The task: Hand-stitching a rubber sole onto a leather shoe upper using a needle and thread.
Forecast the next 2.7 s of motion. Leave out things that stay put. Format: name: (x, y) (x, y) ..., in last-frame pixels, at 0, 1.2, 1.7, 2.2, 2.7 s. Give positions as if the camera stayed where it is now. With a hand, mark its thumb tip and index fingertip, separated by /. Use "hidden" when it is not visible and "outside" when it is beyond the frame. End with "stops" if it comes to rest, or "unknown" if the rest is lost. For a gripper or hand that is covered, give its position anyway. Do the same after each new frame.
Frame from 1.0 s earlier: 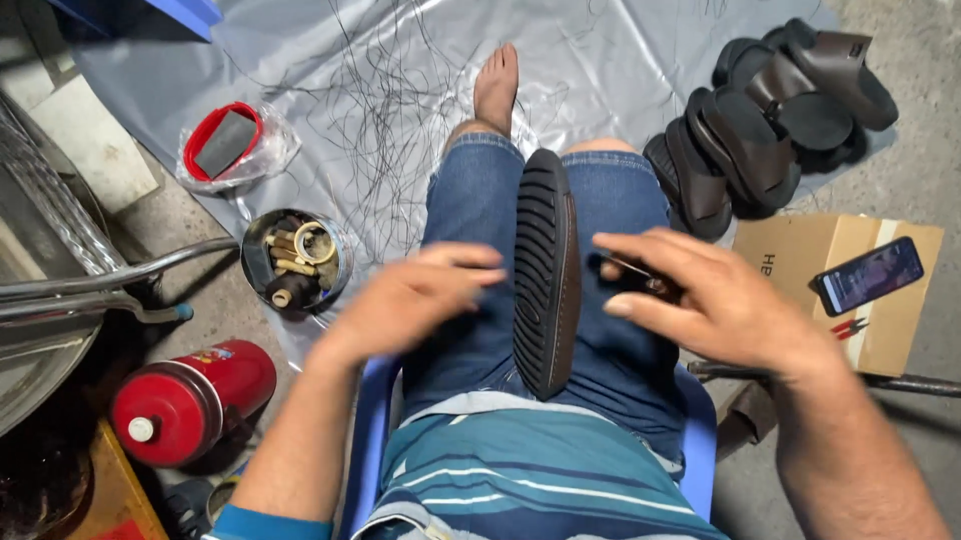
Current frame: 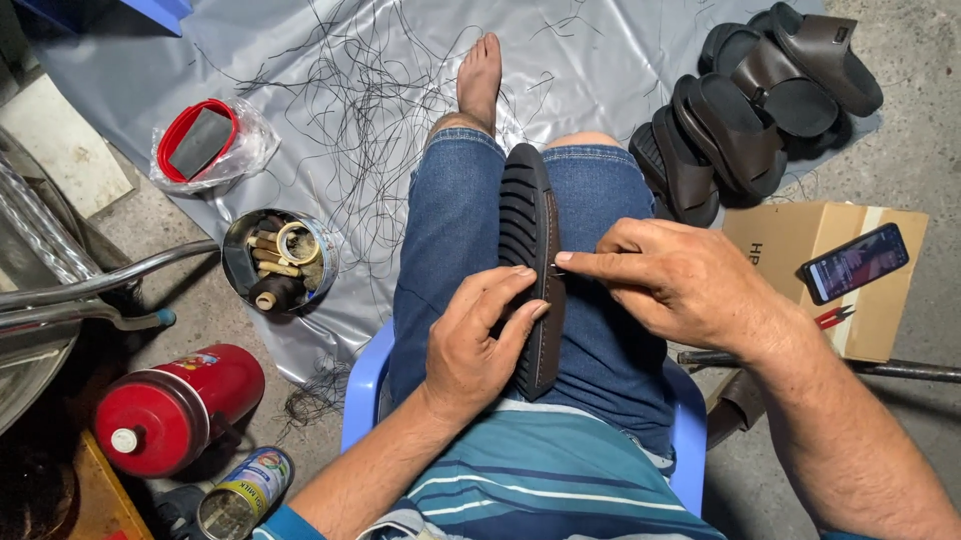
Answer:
stitching awl: (578, 268) (558, 267) (575, 269) (624, 248) (622, 237)
black stitching thread: hidden (512, 288) (541, 265) (591, 266) (593, 249)
left hand: (541, 303)/(529, 274) (498, 314)/(513, 311) (507, 291)/(564, 233) (575, 282)/(577, 251) (594, 278)/(587, 228)
right hand: (612, 277)/(561, 257) (568, 287)/(552, 260) (591, 295)/(565, 259) (683, 281)/(619, 236) (672, 270)/(610, 224)

